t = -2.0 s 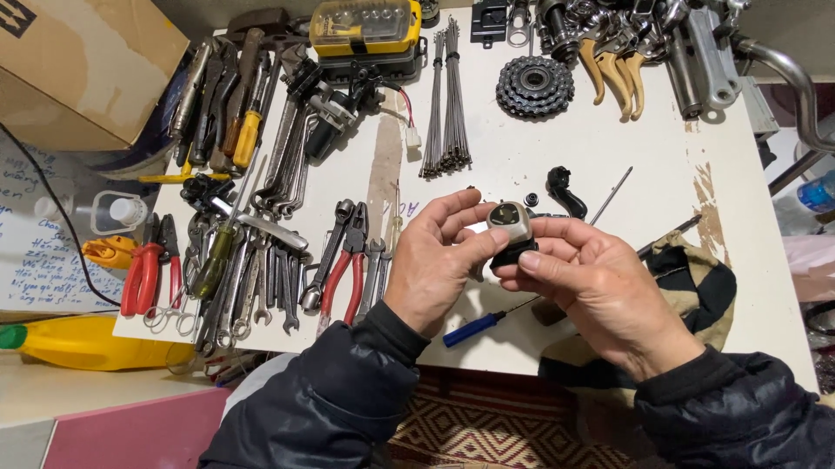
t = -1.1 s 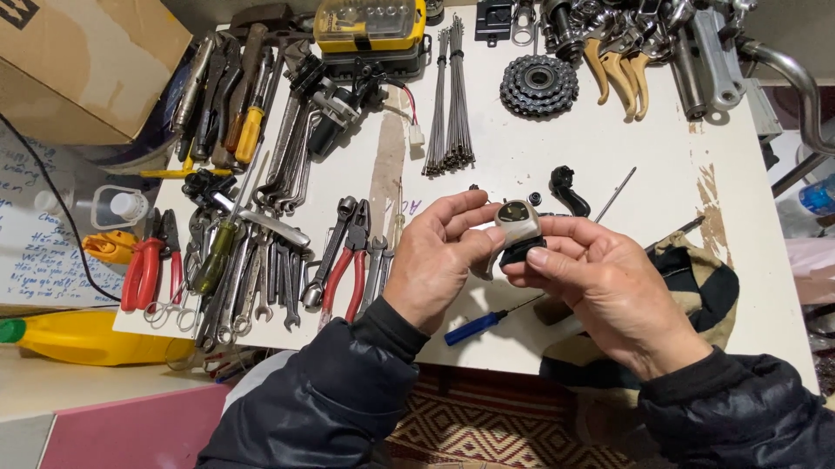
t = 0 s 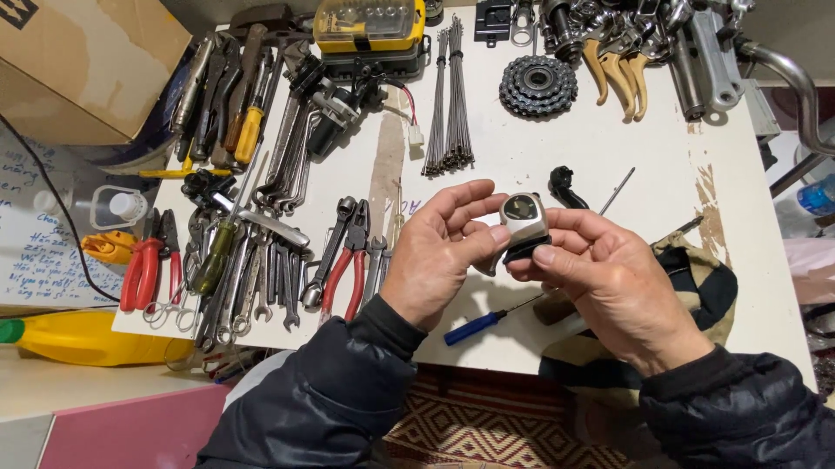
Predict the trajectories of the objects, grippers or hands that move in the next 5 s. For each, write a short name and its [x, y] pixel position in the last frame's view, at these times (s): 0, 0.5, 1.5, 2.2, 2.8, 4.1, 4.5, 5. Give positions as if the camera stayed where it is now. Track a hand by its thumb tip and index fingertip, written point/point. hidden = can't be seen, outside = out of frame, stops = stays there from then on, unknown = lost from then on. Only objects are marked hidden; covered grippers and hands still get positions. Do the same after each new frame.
left hand: [505, 233]/[492, 188] [513, 239]/[500, 188] [518, 239]/[508, 191] [518, 238]/[506, 194] [520, 238]/[504, 191] [527, 244]/[517, 189] [528, 242]/[520, 207] [533, 251]/[521, 213]
right hand: [538, 253]/[534, 221] [539, 256]/[528, 221] [536, 259]/[532, 221] [536, 260]/[530, 225] [539, 254]/[533, 222] [546, 255]/[541, 215] [556, 236]/[540, 217] [552, 239]/[538, 214]

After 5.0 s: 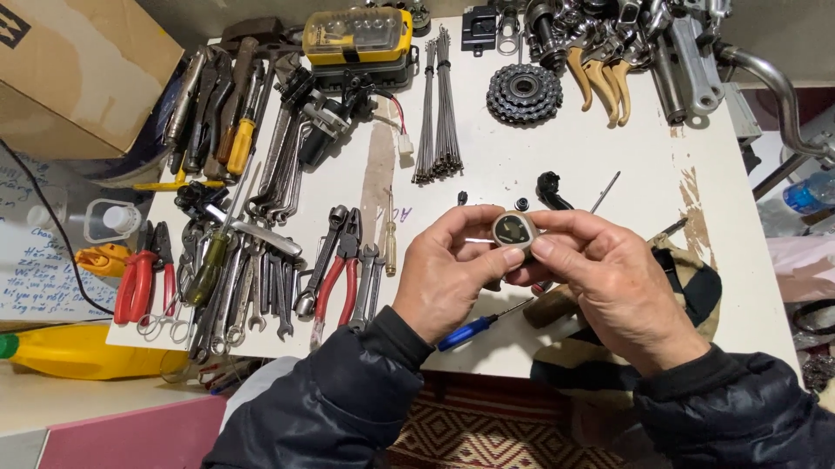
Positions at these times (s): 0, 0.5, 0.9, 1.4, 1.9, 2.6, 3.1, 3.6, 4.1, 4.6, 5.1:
silver and black bicycle shifter: [513, 237] [507, 237] [488, 255] [477, 253] [482, 244] [503, 241] [510, 239] [505, 233] [500, 232] [511, 237] [521, 240]
left hand: [519, 256]/[507, 219] [516, 259]/[502, 214] [483, 247]/[487, 231] [465, 244]/[490, 237] [470, 235]/[476, 207] [490, 257]/[489, 208] [500, 253]/[504, 205] [495, 253]/[498, 204] [484, 236]/[502, 215] [495, 248]/[506, 212] [501, 253]/[512, 212]
right hand: [538, 244]/[524, 220] [528, 243]/[512, 216] [507, 241]/[497, 233] [499, 246]/[485, 228] [501, 242]/[494, 216] [518, 250]/[508, 216] [523, 250]/[516, 215] [510, 248]/[502, 205] [495, 263]/[528, 192] [519, 244]/[518, 214] [538, 241]/[528, 217]

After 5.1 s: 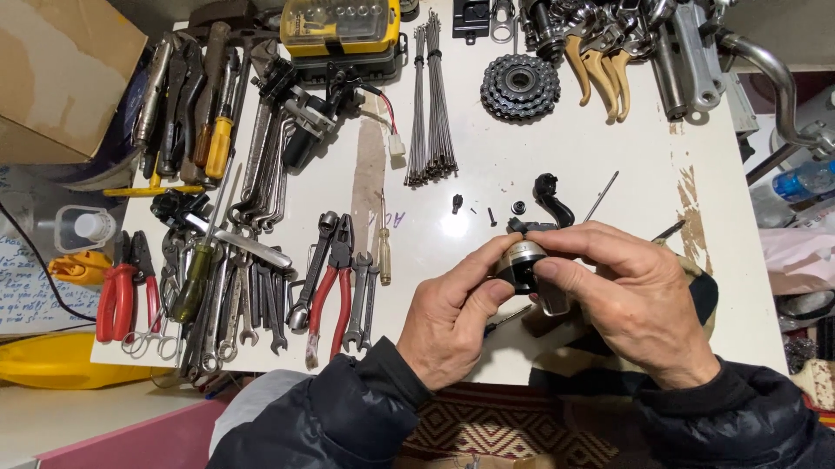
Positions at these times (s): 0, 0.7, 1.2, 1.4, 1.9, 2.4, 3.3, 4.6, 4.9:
silver and black bicycle shifter: [524, 266] [526, 270] [537, 280] [537, 278] [528, 265] [513, 255] [521, 262] [513, 255] [504, 257]
left hand: [505, 283]/[516, 237] [507, 282]/[520, 240] [525, 306]/[530, 252] [521, 304]/[527, 250] [511, 280]/[517, 239] [499, 270]/[505, 234] [504, 274]/[515, 238] [498, 254]/[519, 223] [490, 248]/[521, 231]
right hand: [542, 266]/[531, 240] [539, 264]/[527, 245] [552, 275]/[538, 252] [553, 277]/[542, 249] [547, 255]/[531, 239] [532, 282]/[516, 240] [540, 267]/[527, 242] [526, 275]/[518, 234] [516, 276]/[510, 240]

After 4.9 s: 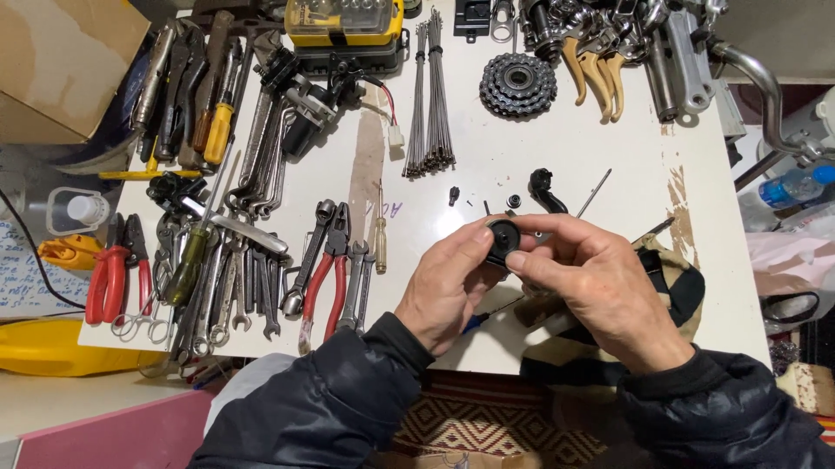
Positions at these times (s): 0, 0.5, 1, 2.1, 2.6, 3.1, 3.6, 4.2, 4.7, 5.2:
silver and black bicycle shifter: [501, 242] [490, 240] [486, 242] [444, 244] [446, 251] [450, 257] [450, 256] [458, 256] [471, 258] [481, 267]
thin silver washer: hidden hidden hidden hidden [494, 284] hidden hidden [496, 247] [500, 248] [491, 255]
left hand: [487, 232]/[518, 218] [470, 221]/[507, 229] [467, 221]/[501, 230] [426, 222]/[453, 229] [426, 227]/[460, 228] [433, 234]/[465, 236] [432, 233]/[466, 233] [443, 232]/[474, 233] [460, 234]/[490, 235] [479, 244]/[502, 259]
right hand: [512, 260]/[507, 226] [506, 275]/[506, 224] [537, 238]/[519, 217] [506, 282]/[500, 260] [513, 257]/[503, 253] [502, 264]/[496, 259] [510, 265]/[504, 260] [505, 249]/[505, 239] [511, 249]/[512, 241] [491, 252]/[490, 252]

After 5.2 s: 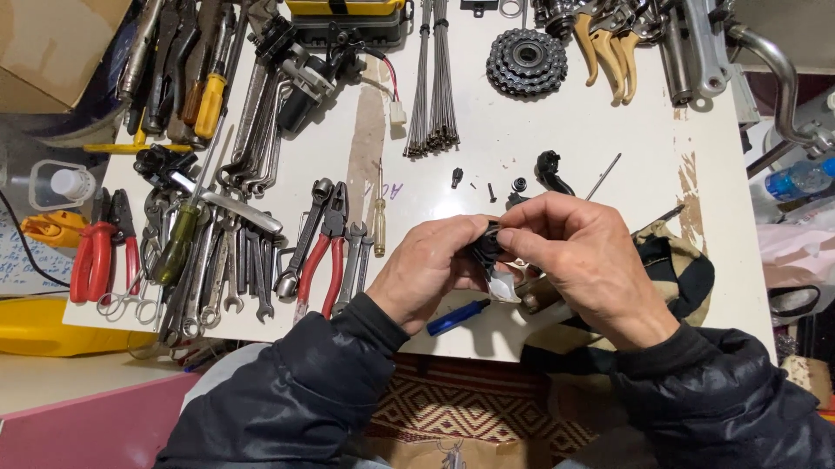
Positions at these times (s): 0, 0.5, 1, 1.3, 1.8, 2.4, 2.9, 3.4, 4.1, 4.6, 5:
silver and black bicycle shifter: [488, 248] [489, 249] [491, 247] [478, 240] [462, 229] [465, 235] [469, 238] [481, 251] [476, 251] [469, 237] [464, 236]
thin silver washer: [499, 235] [490, 241] [491, 240] [478, 232] [460, 220] [465, 227] [468, 230] hidden hidden hidden hidden
brass washer: [517, 255] [517, 255] [517, 255] [517, 255] hidden hidden hidden hidden [476, 242] [469, 230] [463, 229]
left hand: [487, 223]/[511, 239] [481, 223]/[503, 245] [478, 219]/[508, 231] [461, 211]/[483, 225] [442, 203]/[476, 214] [447, 210]/[480, 216] [452, 210]/[482, 223] [472, 221]/[496, 240] [469, 222]/[488, 241] [454, 211]/[486, 223] [445, 208]/[480, 219]
right hand: [499, 232]/[498, 232] [499, 248]/[498, 236] [525, 224]/[513, 215] [532, 219]/[525, 212] [530, 258]/[518, 249] [526, 251]/[523, 245] [519, 219]/[527, 216] [482, 237]/[491, 239] [488, 250]/[488, 236] [512, 253]/[501, 237] [506, 269]/[507, 265]

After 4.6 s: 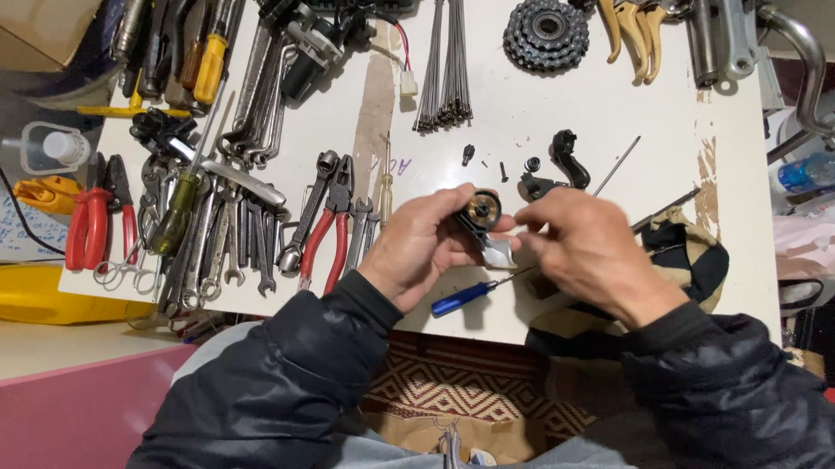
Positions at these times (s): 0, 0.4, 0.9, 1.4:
small dark metal nut: hidden hidden [513, 222] [544, 203]
left hand: [470, 189]/[501, 203] [460, 186]/[494, 198] [454, 178]/[488, 191] [462, 176]/[498, 185]
right hand: [524, 235]/[514, 219] [514, 252]/[515, 248] [528, 229]/[518, 216] [555, 209]/[553, 211]

